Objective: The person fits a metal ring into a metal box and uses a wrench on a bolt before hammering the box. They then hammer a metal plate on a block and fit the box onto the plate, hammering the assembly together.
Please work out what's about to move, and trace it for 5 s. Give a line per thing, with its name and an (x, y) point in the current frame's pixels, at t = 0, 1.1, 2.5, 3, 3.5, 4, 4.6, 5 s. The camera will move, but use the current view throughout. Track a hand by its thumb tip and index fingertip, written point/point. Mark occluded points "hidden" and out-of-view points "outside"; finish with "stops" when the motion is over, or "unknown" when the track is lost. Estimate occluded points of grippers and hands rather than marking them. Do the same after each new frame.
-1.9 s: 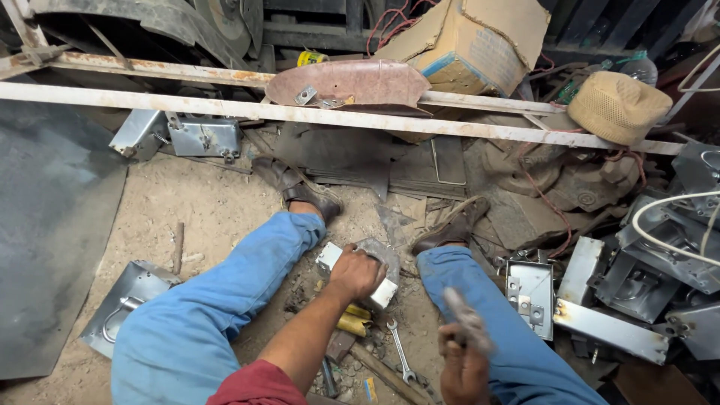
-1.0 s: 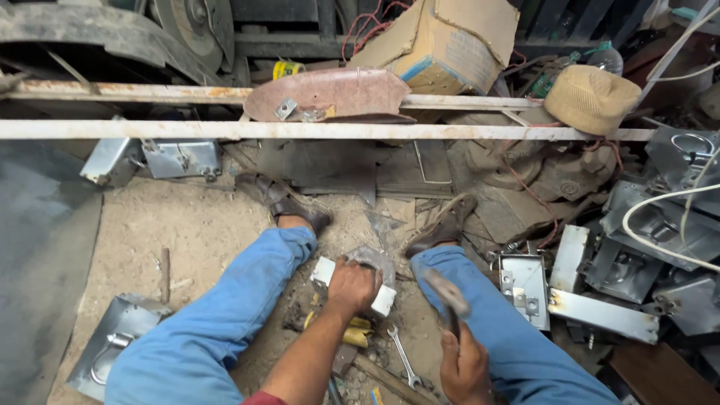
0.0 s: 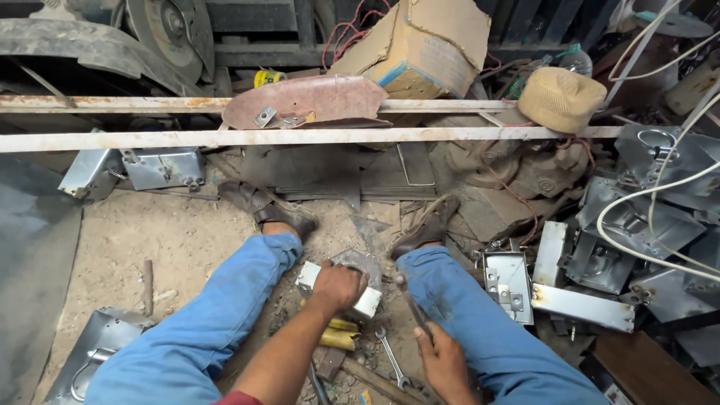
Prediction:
galvanized metal latch box with ring handle: (339, 289) (339, 288) (340, 289) (339, 290) (316, 278) stops
small steel hammer: (417, 315) (421, 315) (409, 320) (414, 313) (410, 306) (401, 304) (418, 297) (396, 288)
left hand: (367, 277)/(353, 289) (367, 274)/(350, 285) (369, 276)/(353, 285) (366, 276)/(351, 288) (328, 247)/(319, 264) (331, 247)/(323, 264) (336, 250)/(328, 261) (337, 249)/(327, 261)
right hand: (418, 329)/(423, 329) (429, 334)/(431, 347) (412, 328)/(418, 340) (417, 321)/(424, 339) (416, 317)/(421, 335) (404, 316)/(409, 333) (416, 313)/(409, 327) (402, 304)/(401, 318)

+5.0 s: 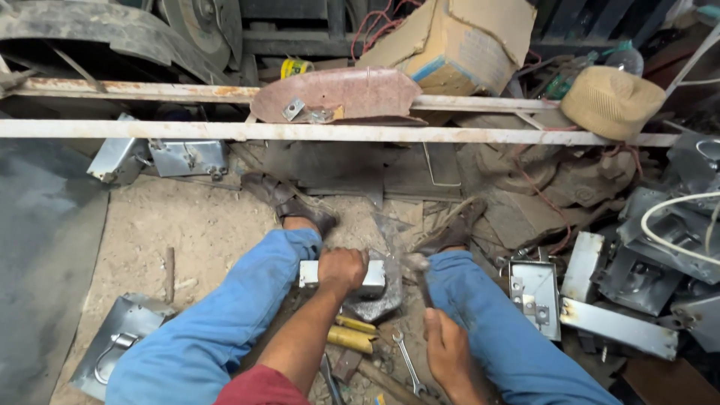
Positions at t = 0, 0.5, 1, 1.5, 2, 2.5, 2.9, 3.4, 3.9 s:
galvanized metal latch box with ring handle: (342, 275) (341, 276) (340, 277) (342, 281) (364, 253) (358, 287) (355, 289) (358, 288) (361, 290)
small steel hammer: (426, 295) (433, 288) (430, 287) (427, 306) (446, 297) (435, 305) (430, 299) (427, 296) (438, 294)
left hand: (366, 251)/(354, 262) (365, 253)/(354, 264) (363, 253)/(353, 264) (377, 263)/(356, 268) (376, 276)/(368, 271) (368, 299)/(357, 290) (353, 295)/(351, 286) (363, 306)/(349, 293) (386, 293)/(385, 285)
right hand: (432, 313)/(430, 326) (435, 306)/(430, 318) (433, 311)/(428, 319) (432, 322)/(431, 340) (451, 315)/(446, 337) (442, 320)/(440, 342) (436, 316)/(435, 336) (434, 312)/(430, 331) (444, 310)/(438, 330)

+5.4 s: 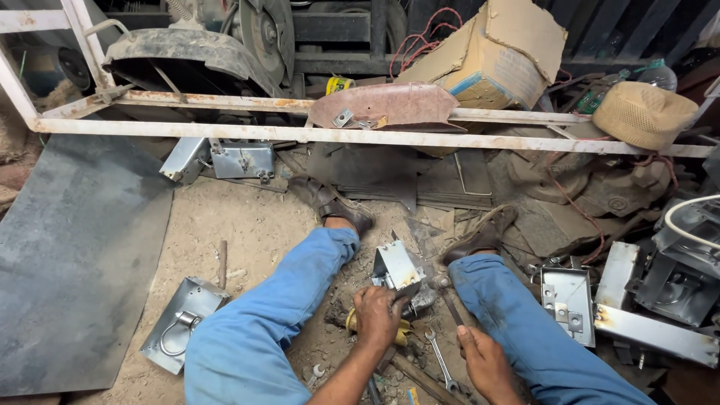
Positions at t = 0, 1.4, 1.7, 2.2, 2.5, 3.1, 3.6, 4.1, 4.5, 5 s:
small steel hammer: (454, 313) (445, 298) (443, 302) (437, 301) (430, 307) (438, 306) (441, 318) (453, 320) (444, 313) (442, 311)
right hand: (462, 328)/(463, 349) (446, 326)/(449, 292) (447, 331)/(447, 297) (441, 333)/(441, 297) (440, 334)/(437, 302) (444, 339)/(445, 306) (445, 345)/(449, 310) (446, 339)/(463, 312) (438, 336)/(451, 307) (433, 333)/(444, 309)

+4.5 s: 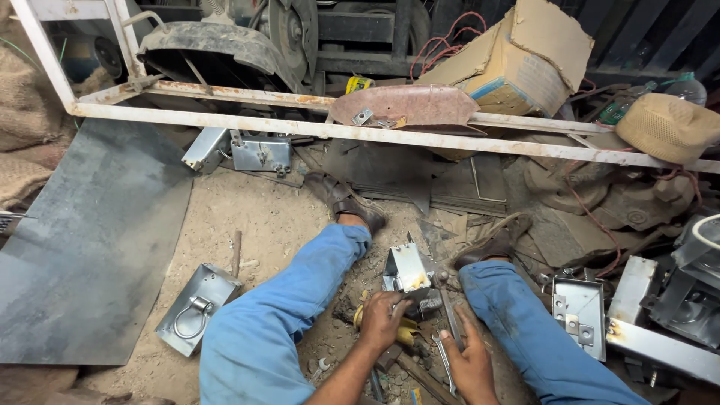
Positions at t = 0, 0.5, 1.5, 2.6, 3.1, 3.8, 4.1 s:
small steel hammer: (450, 313) (448, 312) (445, 309) (450, 310) (470, 306) (456, 323) (450, 325)
left hand: (408, 303)/(407, 304) (408, 306)/(406, 303) (409, 305)/(407, 301) (409, 305)/(408, 301) (409, 305)/(408, 300) (410, 301)/(407, 297) (400, 280)/(402, 282)
right hand: (442, 335)/(457, 307) (437, 332)/(451, 309) (436, 331)/(449, 309) (441, 330)/(453, 309) (455, 322)/(468, 311) (443, 334)/(453, 324) (441, 339)/(448, 331)

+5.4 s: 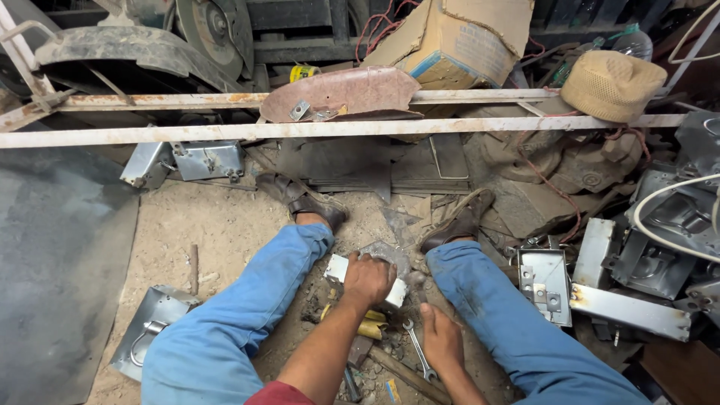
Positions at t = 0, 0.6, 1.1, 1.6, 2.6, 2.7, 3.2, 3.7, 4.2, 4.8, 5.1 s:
small steel hammer: (428, 308) (430, 310) (431, 312) (429, 309) (437, 308) (431, 308) (440, 305) (437, 302) (436, 329) (436, 331) (430, 326)
right hand: (426, 305)/(425, 310) (429, 308)/(430, 317) (426, 308)/(429, 319) (425, 306)/(429, 319) (433, 308)/(431, 310) (429, 309)/(430, 315) (435, 305)/(435, 313) (431, 301)/(433, 314) (441, 310)/(428, 330) (438, 308)/(429, 329) (430, 315)/(421, 339)

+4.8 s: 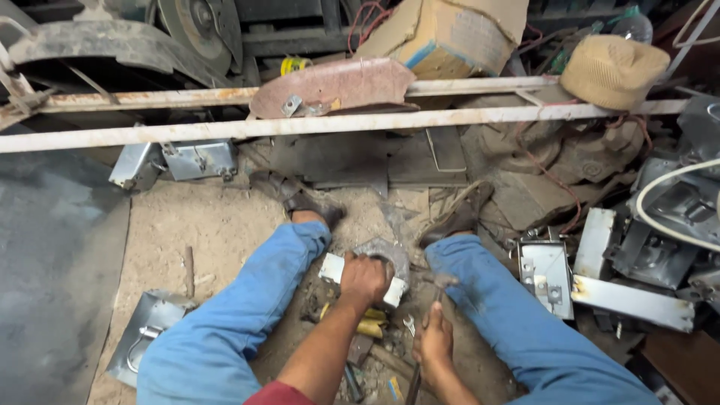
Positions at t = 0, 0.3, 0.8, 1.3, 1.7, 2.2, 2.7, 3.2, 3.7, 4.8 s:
galvanized metal latch box with ring handle: (362, 280) (360, 280) (359, 282) (359, 278) (358, 278) (357, 283) (375, 306) (349, 312) (342, 316) (364, 321)
small steel hammer: (431, 323) (425, 318) (430, 322) (427, 321) (424, 330) (442, 320) (435, 335) (416, 331) hidden hidden
left hand: (392, 265)/(377, 275) (390, 265)/(377, 279) (389, 266)/(374, 276) (387, 262)/(373, 274) (386, 262)/(374, 274) (386, 266)/(372, 279) (353, 274)/(351, 295) (313, 275)/(339, 276) (311, 276)/(330, 297) (345, 291)/(324, 252)
right hand: (432, 299)/(424, 321) (425, 307)/(416, 331) (430, 304)/(424, 328) (424, 310)/(421, 326) (418, 311)/(421, 323) (438, 324)/(445, 316) (432, 329)/(436, 323) (409, 331)/(402, 310) (391, 348)/(405, 300) (397, 344)/(397, 306)

